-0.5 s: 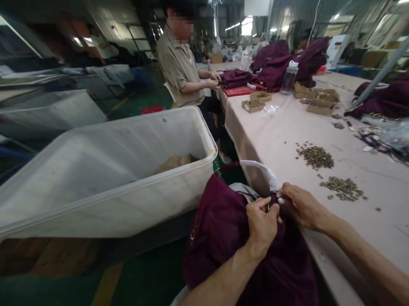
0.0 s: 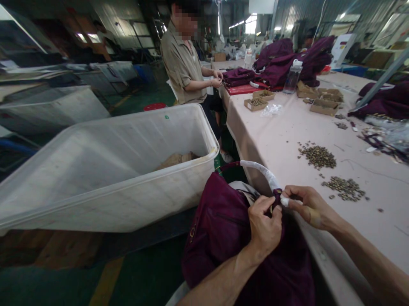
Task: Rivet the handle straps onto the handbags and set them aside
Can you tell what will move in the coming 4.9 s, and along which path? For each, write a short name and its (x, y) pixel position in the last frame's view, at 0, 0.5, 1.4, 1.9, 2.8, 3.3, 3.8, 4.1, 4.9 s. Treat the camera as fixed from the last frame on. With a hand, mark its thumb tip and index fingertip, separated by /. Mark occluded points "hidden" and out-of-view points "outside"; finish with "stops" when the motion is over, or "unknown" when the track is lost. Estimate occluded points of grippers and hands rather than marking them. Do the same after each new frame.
purple handbag: (243, 247) (245, 246) (250, 255) (256, 256) (279, 255) (260, 235) (246, 250) (247, 253) (251, 255)
white-wrapped purple handle strap: (262, 168) (264, 171) (267, 175) (269, 179) (285, 190) (290, 178) (279, 183) stops
left hand: (279, 206)/(283, 207) (284, 208)/(287, 213) (284, 214)/(281, 215) (277, 212)/(277, 217) (318, 226)/(318, 225) (296, 200)/(298, 203) (287, 206)/(287, 203) (288, 208)/(291, 208) (293, 215)/(300, 218)
right hand: (285, 203)/(288, 205) (283, 203)/(287, 202) (280, 210)/(281, 200) (294, 206)/(287, 197) (323, 207)/(309, 203) (346, 190)/(351, 194) (330, 194)/(332, 195) (309, 217)/(306, 214) (303, 217)/(302, 217)

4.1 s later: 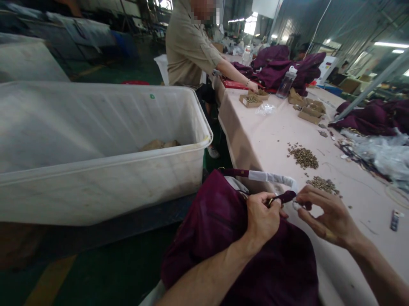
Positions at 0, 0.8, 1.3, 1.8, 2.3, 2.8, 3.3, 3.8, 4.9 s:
purple handbag: (236, 247) (241, 249) (239, 249) (240, 248) (240, 247) (239, 248) (239, 248) (240, 249) (239, 262)
white-wrapped purple handle strap: (275, 178) (276, 179) (275, 179) (275, 181) (274, 181) (273, 181) (272, 181) (272, 181) (269, 189)
left hand: (281, 201)/(284, 201) (286, 207)/(292, 211) (288, 213)/(295, 215) (288, 216)/(292, 216) (286, 214)/(288, 213) (286, 216)/(285, 213) (284, 218)/(285, 213) (287, 220)/(285, 213) (236, 177)/(228, 173)
right hand: (301, 209)/(300, 207) (295, 210)/(294, 210) (301, 212)/(294, 204) (301, 217)/(289, 211) (298, 215)/(287, 209) (297, 216)/(286, 211) (296, 217)/(286, 212) (296, 218)/(287, 213) (300, 231)/(290, 219)

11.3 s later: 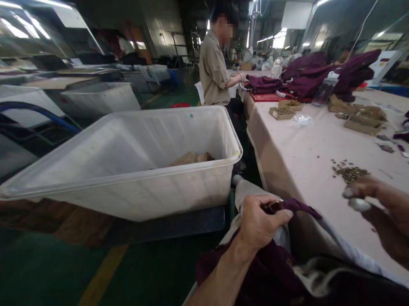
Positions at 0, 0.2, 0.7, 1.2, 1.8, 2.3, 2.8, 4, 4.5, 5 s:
purple handbag: (275, 279) (278, 282) (277, 296) outside outside outside outside (335, 290) (331, 291) (327, 292)
white-wrapped purple handle strap: (342, 247) (340, 248) (336, 251) (331, 254) (332, 260) hidden hidden (318, 221) (326, 209) (335, 197)
left hand: (294, 214)/(288, 214) (292, 216)/(290, 214) (295, 231)/(294, 227) (294, 258)/(294, 250) (298, 263)/(295, 256) (287, 270)/(275, 265) (285, 266)/(286, 248) unknown
right hand: (352, 203)/(344, 197) (315, 221)/(304, 220) (312, 226)/(300, 226) (316, 249)/(309, 255) (315, 254)/(308, 258) unknown

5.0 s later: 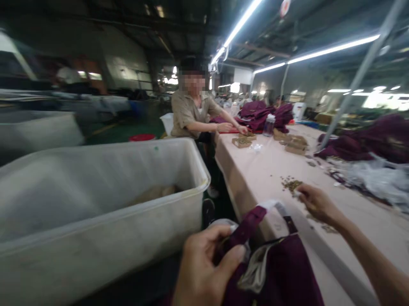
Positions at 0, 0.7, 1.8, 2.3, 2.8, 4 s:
purple handbag: (272, 276) outside outside outside outside outside
white-wrapped purple handle strap: (270, 205) (269, 215) (283, 220) (282, 224) (281, 223) (296, 224)
left hand: (256, 252)/(250, 247) (264, 261)/(265, 257) (268, 277)/(270, 265) (261, 276)/(258, 262) (262, 274)/(255, 255) (262, 260)/(256, 249)
right hand: (302, 198)/(299, 199) (278, 246)/(270, 248) (283, 260)/(264, 255) (274, 264)/(264, 262) (269, 259)/(261, 248) (264, 247)/(260, 237)

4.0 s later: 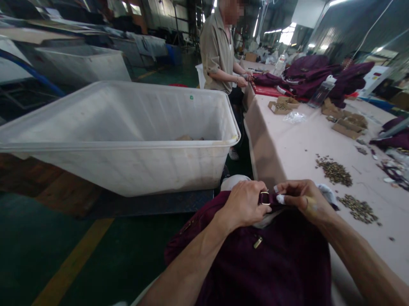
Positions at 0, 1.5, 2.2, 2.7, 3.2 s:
purple handbag: (256, 255) (261, 231) (258, 232) (252, 242) (230, 260)
white-wrapped purple handle strap: (325, 190) (316, 178) (319, 177) (317, 179) (274, 152)
left hand: (275, 208)/(270, 199) (281, 189)/(285, 185) (270, 182)/(269, 171) (257, 179)/(257, 182) (261, 218)/(257, 206)
right hand: (280, 199)/(277, 192) (285, 154)/(291, 142) (333, 209)/(338, 205) (303, 248)/(306, 225) (253, 254)/(247, 227)

